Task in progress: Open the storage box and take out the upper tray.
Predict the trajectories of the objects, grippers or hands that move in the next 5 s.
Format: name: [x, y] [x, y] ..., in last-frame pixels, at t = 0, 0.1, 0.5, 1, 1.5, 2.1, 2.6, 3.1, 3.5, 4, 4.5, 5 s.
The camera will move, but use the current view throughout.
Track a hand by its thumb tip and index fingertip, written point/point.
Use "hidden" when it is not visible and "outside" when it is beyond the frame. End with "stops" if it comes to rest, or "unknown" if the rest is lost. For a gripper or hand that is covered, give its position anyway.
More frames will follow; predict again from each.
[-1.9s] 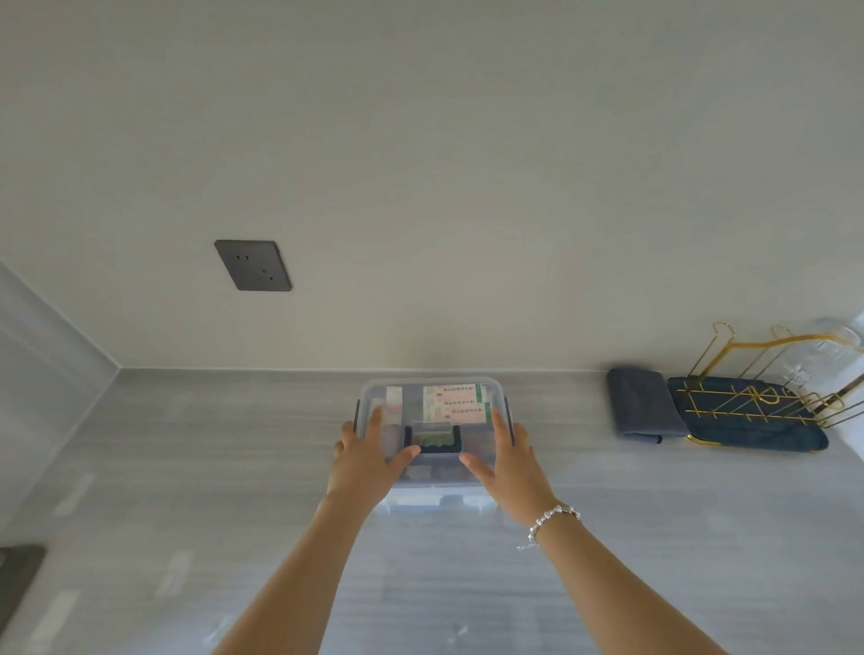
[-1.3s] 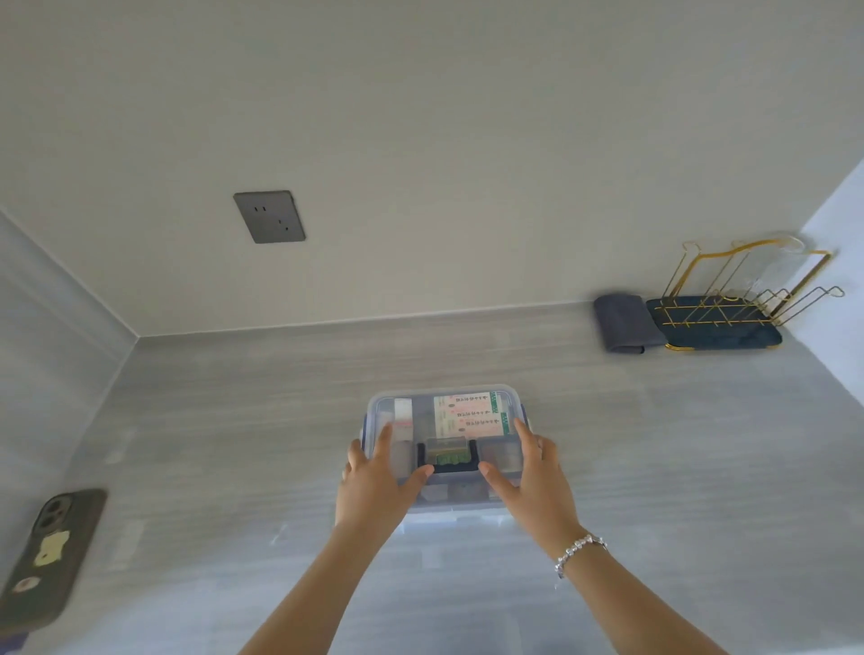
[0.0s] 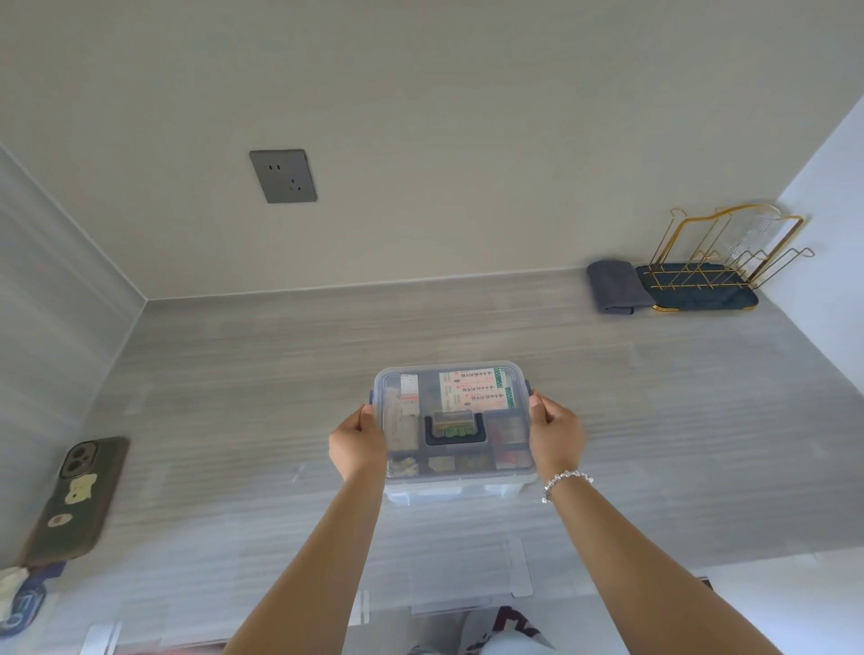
clear plastic storage box: [452, 438] [452, 437] [453, 435] [449, 425] [442, 386] stops
clear lid with blue handle: [452, 420] [452, 420] [453, 418] [449, 409] [442, 370] [524, 356] [678, 313] [639, 347] [628, 378] stops
blue compartment tray with small medicines: [452, 424] [452, 424] [453, 422] [449, 413] [443, 375] stops
left hand: [365, 410]/[366, 438] [363, 411]/[366, 438] [361, 411]/[375, 434] [376, 394]/[365, 385] [376, 355]/[368, 348] [442, 318]/[455, 304] [591, 275]/[604, 306] [584, 361]/[568, 354] [592, 386]/[564, 384] [590, 354]/[581, 344] [452, 382]/[445, 370] [388, 379]/[370, 364]
right hand: [537, 397]/[529, 393] [538, 398]/[527, 399] [544, 402]/[534, 419] [524, 386]/[520, 372] [502, 357]/[512, 338] [609, 336]/[610, 329] [791, 288]/[765, 335] [717, 362]/[710, 375] [699, 397]/[691, 404] [661, 359]/[659, 355] [524, 370]/[525, 364] [509, 371]/[520, 359]

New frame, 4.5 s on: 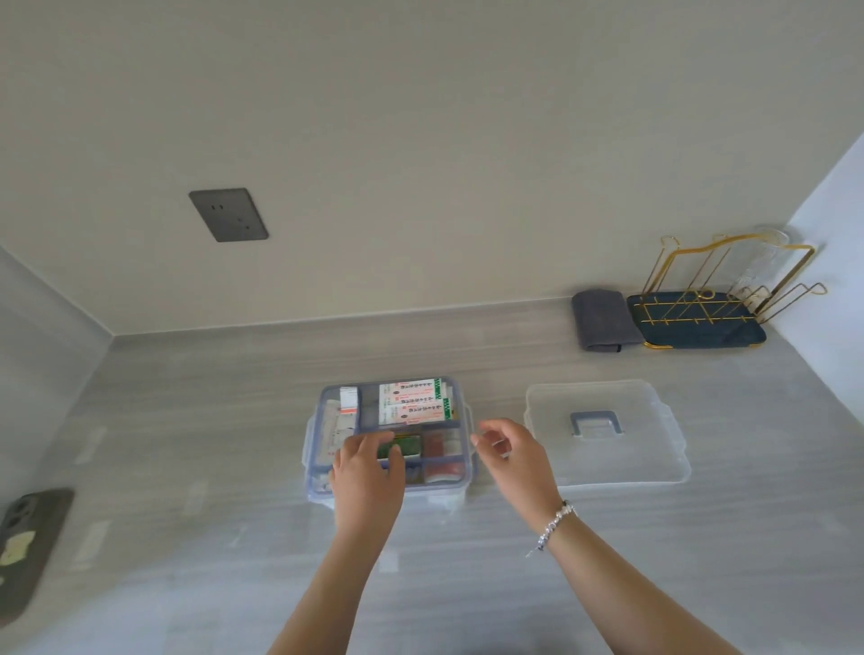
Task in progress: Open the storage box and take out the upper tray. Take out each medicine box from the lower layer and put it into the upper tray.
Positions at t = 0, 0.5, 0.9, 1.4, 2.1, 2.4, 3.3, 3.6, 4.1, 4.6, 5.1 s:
blue compartment tray with small medicines: [389, 436] [389, 436] [387, 435] [384, 433] [523, 442] [631, 511] [617, 483] stops
left hand: [392, 449]/[389, 432] [326, 441]/[313, 421] [324, 434]/[316, 433] [315, 428]/[316, 431] [449, 423]/[431, 403] [558, 488]/[543, 481] [555, 473]/[551, 475] [556, 473]/[551, 476] [549, 465]/[542, 470] [510, 428]/[523, 428] [375, 448]/[377, 435]
right hand: [474, 436]/[477, 426] [461, 433]/[478, 416] [465, 433]/[466, 433] [458, 433]/[460, 433] [612, 443]/[613, 428] [723, 511]/[715, 500] [688, 477]/[683, 470] [689, 479]/[684, 472] [685, 472]/[681, 468] [598, 424]/[597, 414] [438, 448]/[437, 434]

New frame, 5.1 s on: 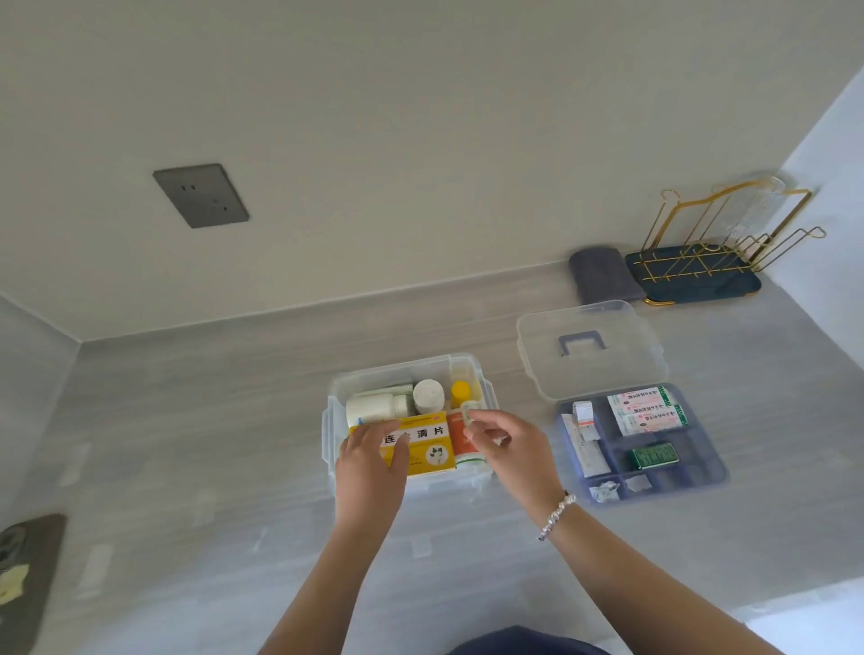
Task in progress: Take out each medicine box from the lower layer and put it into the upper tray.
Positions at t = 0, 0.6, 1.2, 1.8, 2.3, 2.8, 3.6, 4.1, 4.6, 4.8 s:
yellow medicine box: [412, 446] [400, 440] [496, 464] [659, 553] [659, 535] [659, 547] stops
green and white medicine box: hidden hidden [384, 447] [384, 447] [384, 447] [384, 447] [399, 450] [395, 451] [434, 431] [474, 436]
left hand: [401, 436]/[400, 421] [375, 441]/[373, 414] [449, 454]/[443, 432] [615, 544]/[605, 527] [615, 522]/[583, 508] [583, 493]/[590, 476] [380, 444]/[385, 429] [380, 440]/[376, 418] [387, 431]/[404, 428] [428, 437]/[445, 447]
right hand: [468, 429]/[464, 414] [418, 424]/[425, 414] [538, 448]/[531, 430] [695, 540]/[693, 534] [690, 515]/[680, 509] [646, 475]/[642, 466] [430, 433]/[433, 417] [404, 436]/[418, 440] [455, 415]/[451, 416] [504, 415]/[486, 423]

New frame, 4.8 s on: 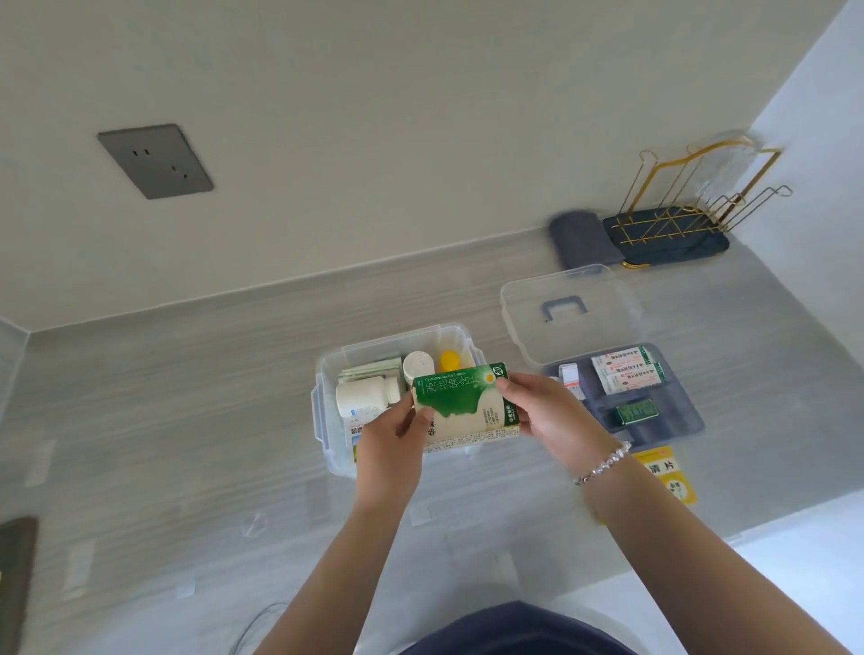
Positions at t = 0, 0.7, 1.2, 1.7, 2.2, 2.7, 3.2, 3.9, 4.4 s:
green and white medicine box: [466, 405] [642, 465] [633, 478] [639, 480] stops
left hand: [423, 408]/[441, 417] [616, 464]/[631, 443] [611, 483]/[622, 474] [604, 467]/[595, 456] [507, 423]/[514, 408] [390, 411]/[394, 401] [380, 393]/[373, 374] [383, 396]/[378, 365] [388, 400]/[380, 371]
right hand: [496, 382]/[480, 391] [687, 443]/[664, 444] [670, 462]/[662, 456] [666, 451]/[667, 438] [565, 411]/[561, 403] [438, 404]/[434, 393] [402, 407]/[417, 422] [405, 412]/[410, 417] [410, 406]/[410, 412]

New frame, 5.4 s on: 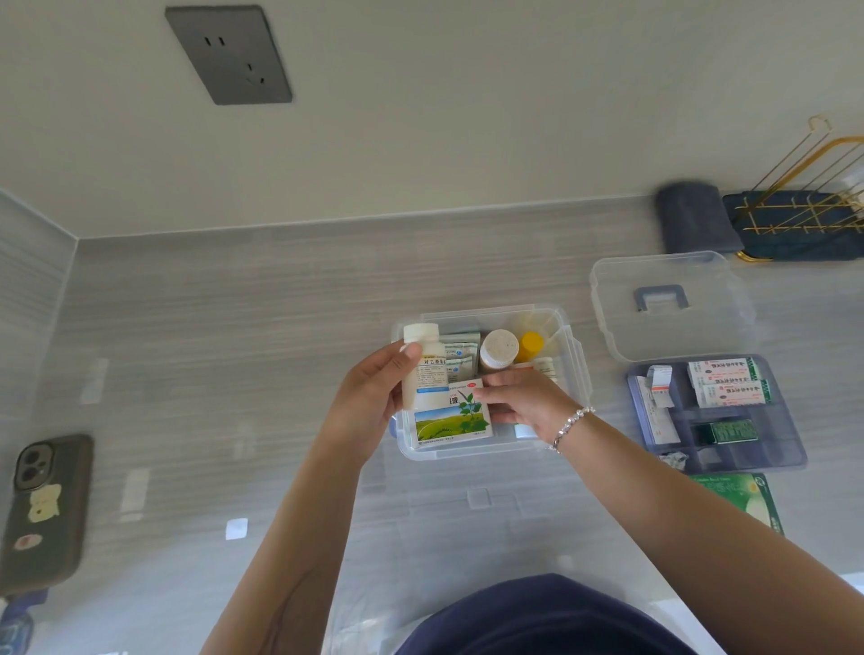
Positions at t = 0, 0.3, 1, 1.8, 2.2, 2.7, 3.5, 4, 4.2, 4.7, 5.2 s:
white medicine bottle with blue-striped label: [425, 367] [430, 375] [657, 442] [649, 465] [649, 476] [642, 475] stops
medicine box with green landscape picture: [451, 413] [451, 413] [451, 413] [451, 413] [451, 413] [451, 413] [456, 416] [456, 416] [475, 409] [607, 426] [796, 508]
left hand: [420, 348]/[435, 347] [429, 358]/[435, 349] [661, 426]/[673, 409] [667, 455]/[656, 431] [653, 468]/[667, 443] [574, 422]/[603, 420] [467, 383]/[470, 395] [466, 387]/[472, 375] [479, 374]/[482, 367] [576, 388]/[563, 378] [740, 481]/[734, 483]
right hand: [472, 393]/[466, 385] [470, 393]/[466, 386] [690, 419]/[645, 406] [675, 457]/[655, 441] [667, 474]/[654, 447] [630, 424]/[620, 403] [481, 402]/[476, 403] [471, 392]/[478, 394] [489, 379]/[496, 381] [639, 395]/[627, 410] [820, 472]/[794, 495]

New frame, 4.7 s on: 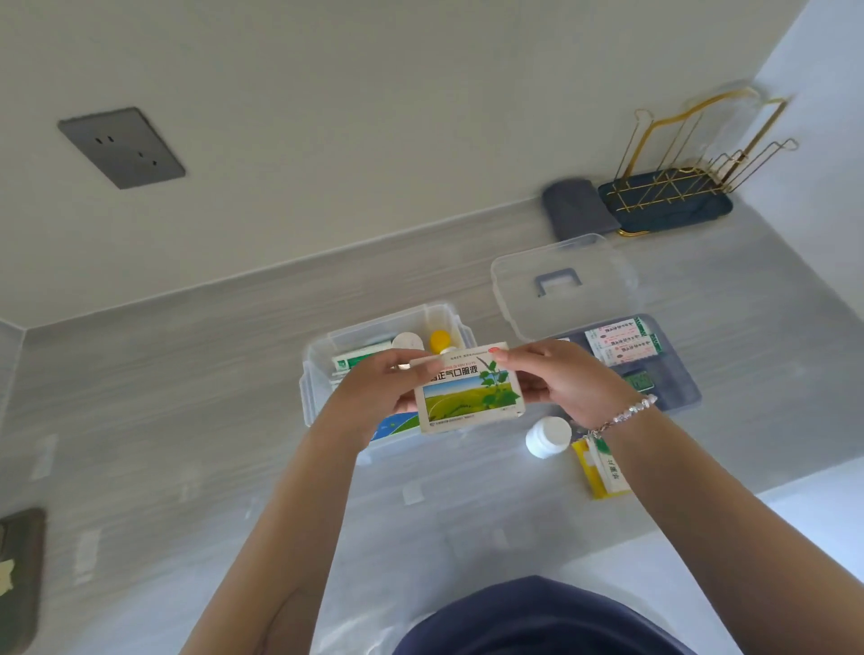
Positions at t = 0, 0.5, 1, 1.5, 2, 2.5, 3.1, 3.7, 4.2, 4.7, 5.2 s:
medicine box with green landscape picture: [468, 388] [657, 430] [653, 454] stops
blue and green loratadine box: [396, 425] [396, 425] [396, 425] [396, 425] [396, 425] [396, 425] [383, 426] [389, 410] [386, 401] [342, 491] [343, 547]
left hand: [439, 361]/[435, 357] [611, 417]/[608, 421] [617, 438]/[616, 431] [608, 424]/[603, 409] [458, 394]/[478, 399] [373, 387]/[384, 393] [372, 391]/[382, 379] [359, 378]/[381, 368] [355, 397]/[351, 370] [307, 498]/[299, 474] [319, 550]/[300, 538]
right hand: [492, 356]/[487, 371] [674, 395]/[666, 422] [676, 417]/[655, 428] [663, 405]/[655, 390] [494, 378]/[487, 371] [394, 394]/[400, 411] [394, 407]/[402, 407] [405, 387]/[410, 381] [414, 375]/[409, 369] [363, 457]/[371, 444] [367, 523]/[377, 517]

